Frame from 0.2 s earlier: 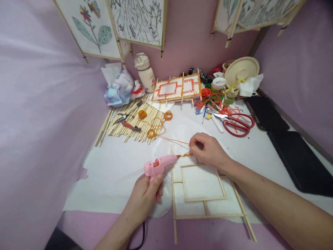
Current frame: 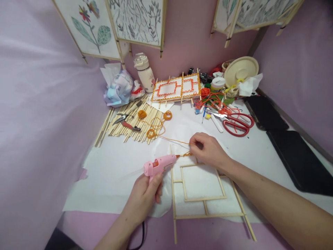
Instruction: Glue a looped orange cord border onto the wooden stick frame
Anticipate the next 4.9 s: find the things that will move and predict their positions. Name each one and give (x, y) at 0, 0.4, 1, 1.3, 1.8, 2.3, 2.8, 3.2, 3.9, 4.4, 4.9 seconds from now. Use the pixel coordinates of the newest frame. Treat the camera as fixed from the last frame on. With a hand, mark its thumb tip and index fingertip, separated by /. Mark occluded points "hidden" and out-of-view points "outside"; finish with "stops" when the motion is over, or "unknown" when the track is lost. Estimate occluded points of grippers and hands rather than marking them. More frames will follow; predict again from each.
pink hot glue gun: (158, 166) (158, 167) (160, 171) (148, 170) (131, 169) stops
orange cord: (181, 143) (181, 143) (181, 142) (180, 142) (178, 142) (176, 146) (179, 144) (180, 147) (180, 156) stops
left hand: (161, 172)/(160, 192) (160, 173)/(159, 192) (162, 180)/(157, 196) (149, 175)/(148, 177) (136, 178)/(128, 176) (175, 172)/(177, 161) (176, 146)/(177, 134) (176, 148)/(179, 150) (173, 163)/(180, 160) (175, 164)/(178, 164) (177, 158)/(178, 159)
right hand: (193, 146)/(192, 149) (193, 146)/(193, 149) (193, 146)/(193, 149) (193, 146)/(193, 149) (188, 146)/(188, 148) (184, 145)/(187, 147) (182, 145)/(185, 147) (186, 147)/(184, 149) (185, 150)/(179, 155) (187, 150)/(177, 154) (182, 153)/(180, 156)

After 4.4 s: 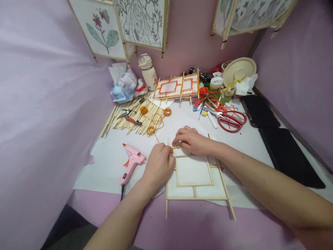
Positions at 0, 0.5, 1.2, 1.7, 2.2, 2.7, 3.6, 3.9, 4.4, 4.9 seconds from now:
right hand: (182, 142)/(173, 146) (177, 145)/(175, 147) (179, 143)/(180, 147) (178, 144)/(179, 147) (180, 144)/(175, 147) (180, 145)/(177, 149) (181, 145)/(177, 149) (181, 145)/(177, 149) (181, 143)/(177, 146) (182, 145)/(178, 149)

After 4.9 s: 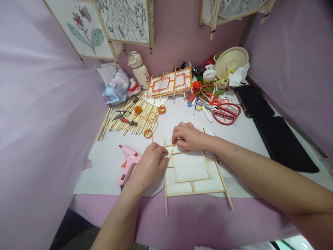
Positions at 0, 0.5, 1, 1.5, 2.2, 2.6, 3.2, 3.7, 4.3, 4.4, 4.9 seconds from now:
left hand: (165, 157)/(169, 156) (162, 150)/(164, 154) (166, 157)/(169, 161) (166, 160)/(171, 164) (164, 144)/(166, 147) (166, 143)/(168, 145) (168, 139)/(168, 140) (168, 138)/(168, 140) (168, 136)/(168, 138) stops
right hand: (177, 141)/(174, 146) (178, 142)/(175, 146) (178, 142)/(174, 146) (177, 143)/(174, 147) (182, 146)/(174, 148) (181, 155)/(173, 153) (180, 155)/(174, 153) stops

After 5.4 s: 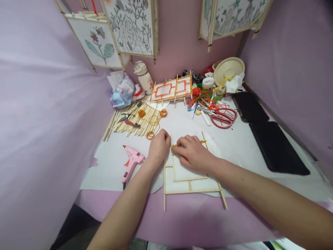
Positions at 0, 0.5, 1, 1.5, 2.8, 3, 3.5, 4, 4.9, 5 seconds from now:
pink hot glue gun: (133, 158) (133, 158) (133, 158) (133, 158) (126, 160) (130, 163) (152, 158) (154, 157) stops
orange cord: (173, 145) (171, 145) (167, 145) (166, 145) (167, 140) (168, 139) stops
left hand: (168, 137)/(169, 138) (166, 145)/(168, 146) (166, 150)/(169, 150) (163, 148)/(163, 143) (127, 166)/(130, 164) (133, 170)/(141, 169) (156, 164)/(158, 175) (158, 163)/(157, 174) stops
right hand: (180, 154)/(174, 153) (183, 145)/(178, 145) (173, 145)/(167, 147) (170, 147)/(165, 144) (176, 138)/(177, 142) stops

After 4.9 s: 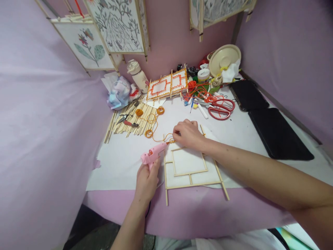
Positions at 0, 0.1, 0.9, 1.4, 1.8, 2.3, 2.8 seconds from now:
pink hot glue gun: (153, 154) (154, 154) (152, 155) (152, 155) (150, 156) stops

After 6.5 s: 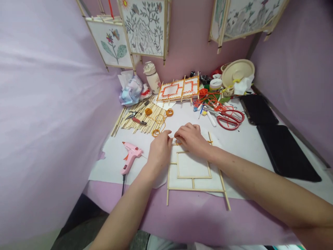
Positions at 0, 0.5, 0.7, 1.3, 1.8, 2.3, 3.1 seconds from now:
orange cord: (172, 138) (171, 140) (171, 139) (174, 143) stops
left hand: (169, 139)/(172, 133) (167, 141)/(170, 142) (167, 140)/(170, 140) (172, 147)/(173, 151) (173, 149)/(175, 151) (173, 148)/(174, 151) (173, 150)/(177, 148)
right hand: (177, 137)/(175, 140) (177, 141)/(172, 140) (178, 141)/(173, 141) (178, 142)/(172, 141) (178, 143)/(173, 144) stops

